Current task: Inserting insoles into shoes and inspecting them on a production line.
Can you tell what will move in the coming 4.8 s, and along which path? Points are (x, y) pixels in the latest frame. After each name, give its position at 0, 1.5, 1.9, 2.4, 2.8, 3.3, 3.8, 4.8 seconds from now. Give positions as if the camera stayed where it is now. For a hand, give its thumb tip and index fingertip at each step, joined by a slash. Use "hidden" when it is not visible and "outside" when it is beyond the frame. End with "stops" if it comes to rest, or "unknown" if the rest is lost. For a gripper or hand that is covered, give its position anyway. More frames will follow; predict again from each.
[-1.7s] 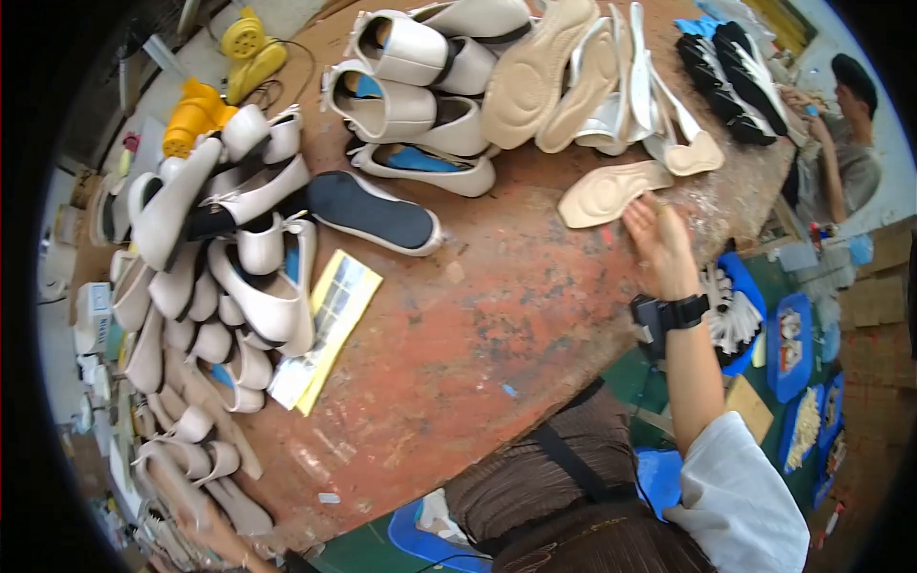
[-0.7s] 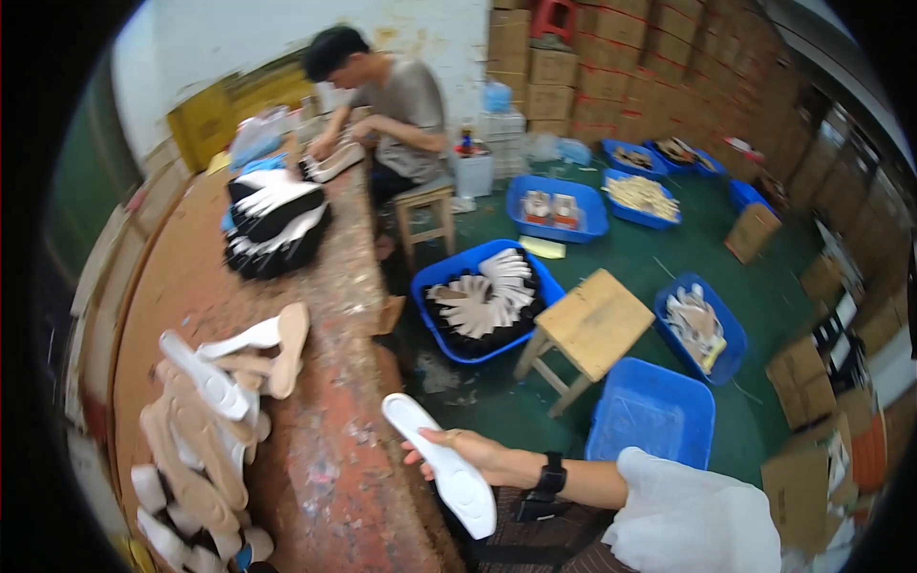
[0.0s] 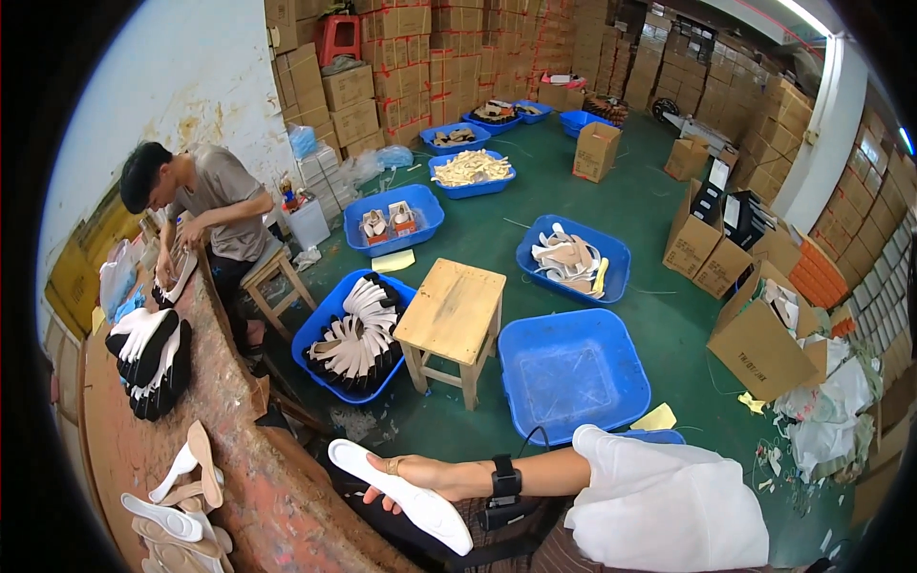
beige insole with white underside: (401, 494) outside outside outside outside outside outside outside
left hand: outside/(406, 568) outside outside outside outside outside outside outside
right hand: (367, 452)/(363, 483) outside outside outside outside outside outside outside

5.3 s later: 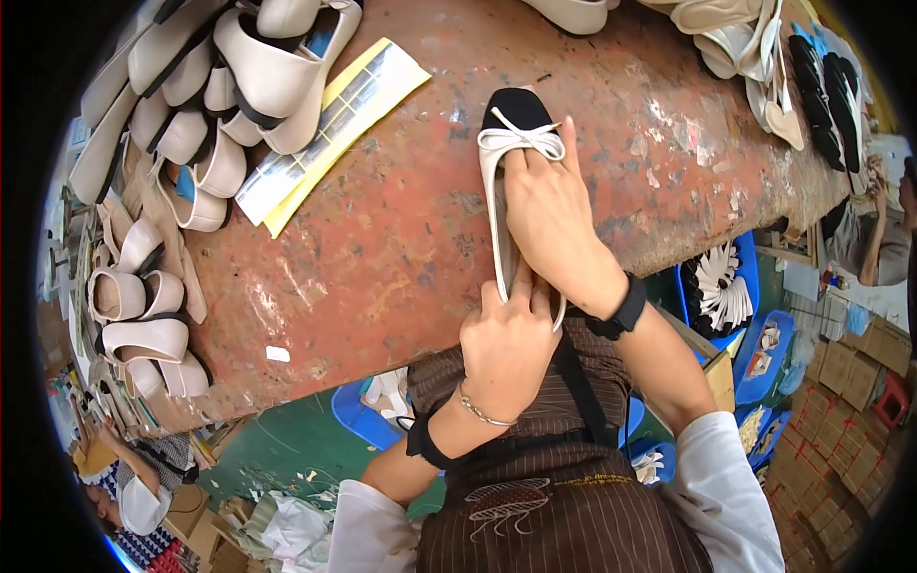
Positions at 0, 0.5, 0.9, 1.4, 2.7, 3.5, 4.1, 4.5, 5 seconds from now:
cream ballet flat with black toe and bow: (519, 201) (525, 202) (397, 254) (84, 297) (104, 243) stops
cream ballet flat with black toe and bow: hidden hidden outside outside outside (472, 274) (446, 272) (444, 272) (444, 285)
beige insole with white underside: hidden hidden outside (723, 15) (794, 197) (684, 189) (473, 259) (458, 267) (454, 282)
left hand: (549, 319)/(536, 294) (543, 327)/(537, 298) (403, 399)/(394, 364) (98, 251)/(70, 241) (579, 265)/(607, 192) (457, 339)/(370, 284) (461, 352)/(322, 319) (465, 366)/(334, 295) (392, 323)/(382, 304)
right hand: (528, 204)/(520, 152) (520, 210)/(512, 161) (666, 211)/(630, 164) (711, 12)/(713, 25) (775, 246)/(821, 197) (724, 223)/(680, 157) (449, 336)/(425, 314) (435, 337)/(411, 317) (478, 316)/(450, 303)

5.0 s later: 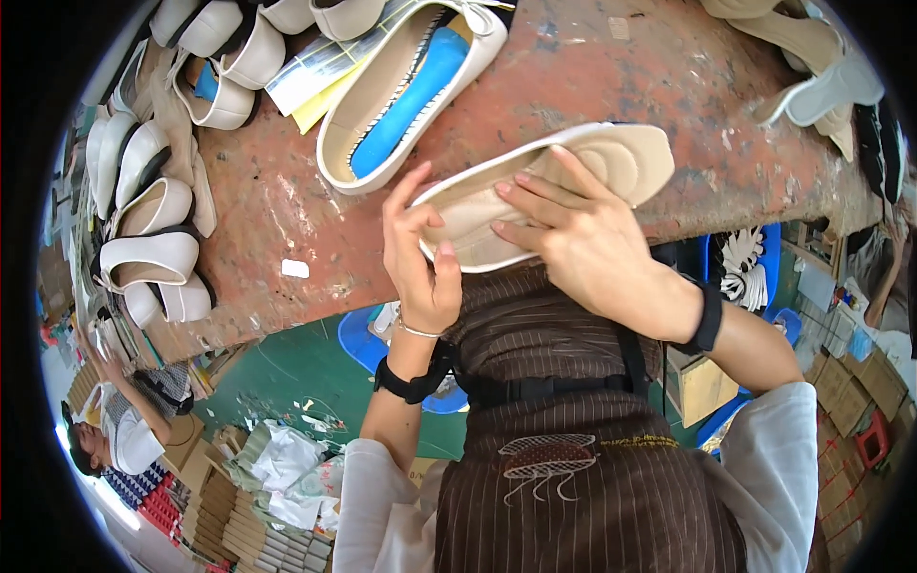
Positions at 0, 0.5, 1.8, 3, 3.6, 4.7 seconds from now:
cream ballet flat with black toe and bow: (523, 198) (565, 161) (571, 152) (122, 209) stops
cream ballet flat with black toe and bow: (405, 89) (405, 89) (405, 89) (405, 89) (405, 89) (469, 193)
beige insole with white underside: (545, 193) (580, 174) hidden hidden hidden hidden
beige insole with white underside: hidden hidden hidden (795, 63) (879, 238) (505, 187)
beige insole with white underside: hidden hidden hidden (659, 76) (701, 73) (701, 73)
left hand: (449, 237)/(437, 214) (587, 285)/(584, 236) (591, 288)/(582, 251) (546, 197)/(490, 87) (683, 87)/outside (471, 281)/(301, 240)
right hand: (541, 244)/(510, 225) (583, 164)/(590, 114) (563, 131)/(561, 103) (780, 71)/(774, 38) (900, 248)/(901, 213) (461, 251)/(445, 232)

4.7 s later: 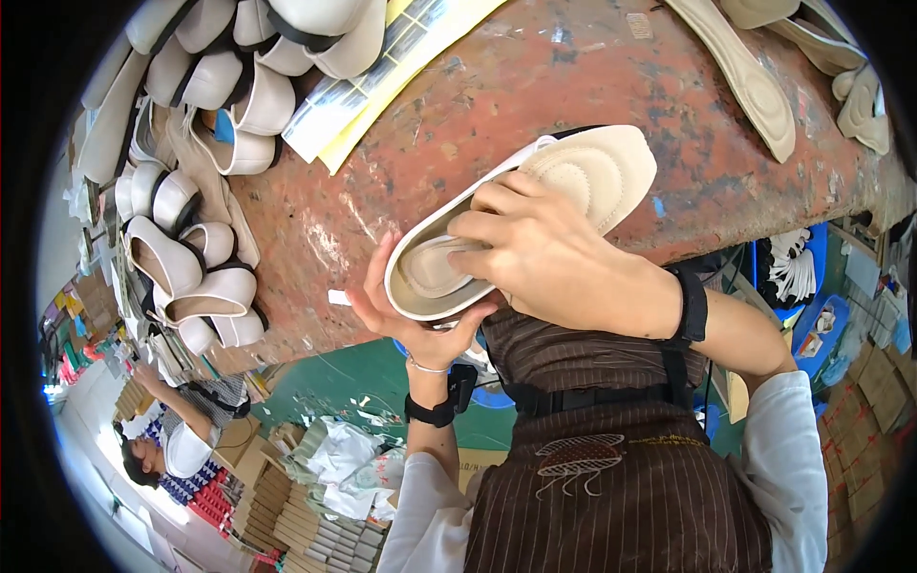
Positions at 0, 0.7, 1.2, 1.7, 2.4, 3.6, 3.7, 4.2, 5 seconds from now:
cream ballet flat with black toe and bow: (494, 226) (506, 230) (498, 222) (539, 170) (556, 174) (132, 295) stops
cream ballet flat with black toe and bow: hidden hidden hidden hidden hidden hidden hidden (739, 11) (518, 234)
beige insole with white underside: (533, 212) (524, 228) (510, 219) (561, 232) (545, 182) hidden hidden hidden hidden
beige insole with white underside: (738, 69) (738, 69) (738, 69) (738, 69) (738, 69) (805, 125) (827, 165) (832, 224) (551, 220)
left hand: (506, 306)/(336, 287) (495, 327)/(354, 258) (437, 278)/(418, 261) (578, 309)/(567, 275) (587, 308)/(572, 284) (179, 123)/(135, 92) outside (726, 136)/(680, 85) (518, 316)/(364, 285)
right hand: (494, 280)/(476, 263) (472, 302)/(431, 281) (523, 271)/(492, 250) (577, 270)/(561, 249) (560, 224)/(550, 172) (791, 150)/(787, 90) (827, 195)/(825, 137) (867, 231)/(841, 196) (504, 292)/(499, 276)

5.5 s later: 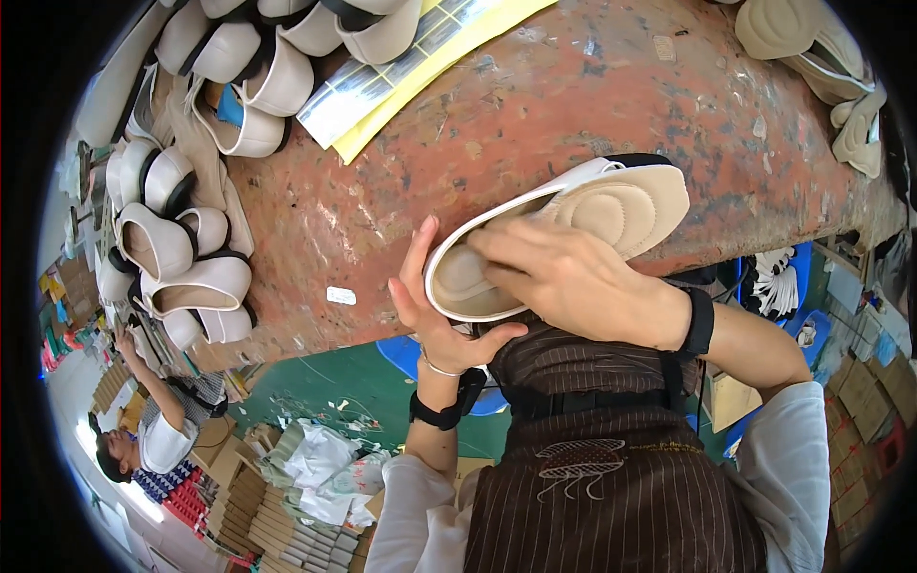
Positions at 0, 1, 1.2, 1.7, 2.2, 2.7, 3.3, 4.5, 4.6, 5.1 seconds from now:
cream ballet flat with black toe and bow: (537, 236) (522, 248) (570, 227) (593, 200) (592, 200) (601, 212) (165, 290) (112, 260) stops
cream ballet flat with black toe and bow: hidden hidden hidden hidden hidden hidden hidden (658, 189) (585, 218) (547, 251)
beige insole with white underside: (562, 236) (552, 234) (585, 212) (600, 228) hidden hidden hidden hidden hidden hidden
beige insole with white underside: outside outside outside outside outside outside outside (813, 226) (824, 215) (652, 193)
left hand: (534, 328)/(381, 269) (476, 276)/(454, 250) (566, 295)/(536, 256) (594, 327)/(591, 291) (608, 317)/(596, 284) (606, 328)/(596, 291) (215, 381)/(193, 363) (527, 301)/(528, 294) (464, 307)/(461, 302) (513, 307)/(382, 252)
right hand: (520, 296)/(506, 276) (546, 284)/(515, 263) (586, 142)/(588, 85) (592, 273)/(574, 214) (584, 185)/(581, 136) (596, 189)/(609, 141) (782, 40)/(795, 45) (837, 213)/(834, 186) (861, 222)/(843, 170) (653, 265)/(676, 126)

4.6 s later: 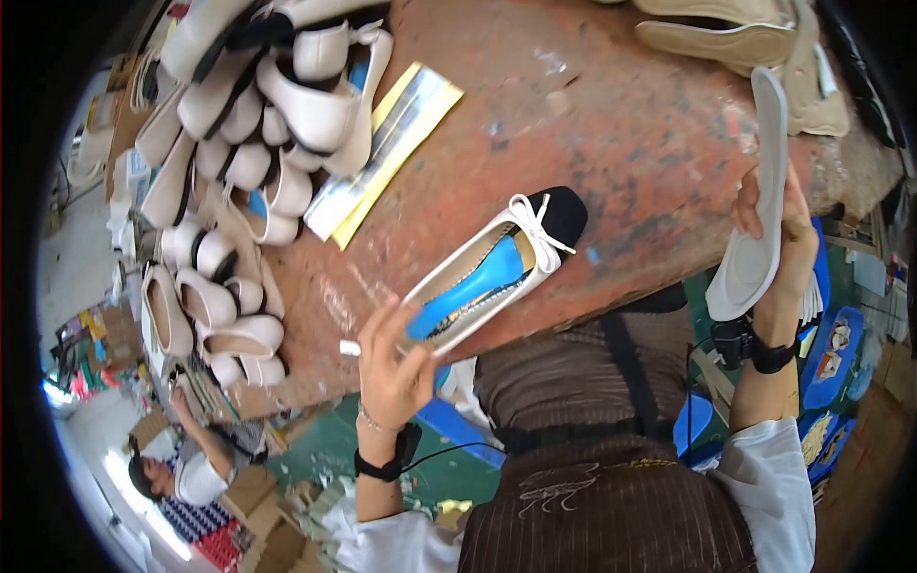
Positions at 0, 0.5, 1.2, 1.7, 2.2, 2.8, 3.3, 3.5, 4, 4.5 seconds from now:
cream ballet flat with black toe and bow: (484, 275) (464, 308) (467, 295) (461, 296) (470, 296) (470, 292) (492, 261) (501, 251) (505, 254) (490, 259)
beige insole with white underside: (759, 201) (518, 243) (485, 285) (486, 286) (483, 289) (477, 288) (500, 283) (511, 281) hidden hidden
left hand: (429, 355)/(423, 350) (469, 353)/(365, 316) (478, 354)/(350, 333) (477, 355)/(349, 337) (478, 360)/(347, 338) (421, 335)/(410, 318) (549, 349)/(535, 323) (551, 346)/(539, 325) (558, 342)/(540, 325) (572, 333)/(558, 312)
right hand: (788, 187)/(755, 142) (541, 301)/(516, 189) (482, 323)/(461, 275) (467, 341)/(448, 323) (467, 342)/(453, 325) (481, 332)/(469, 315) (500, 290)/(488, 267) (521, 292)/(508, 273) (508, 250)/(501, 210) (521, 214)/(520, 198)

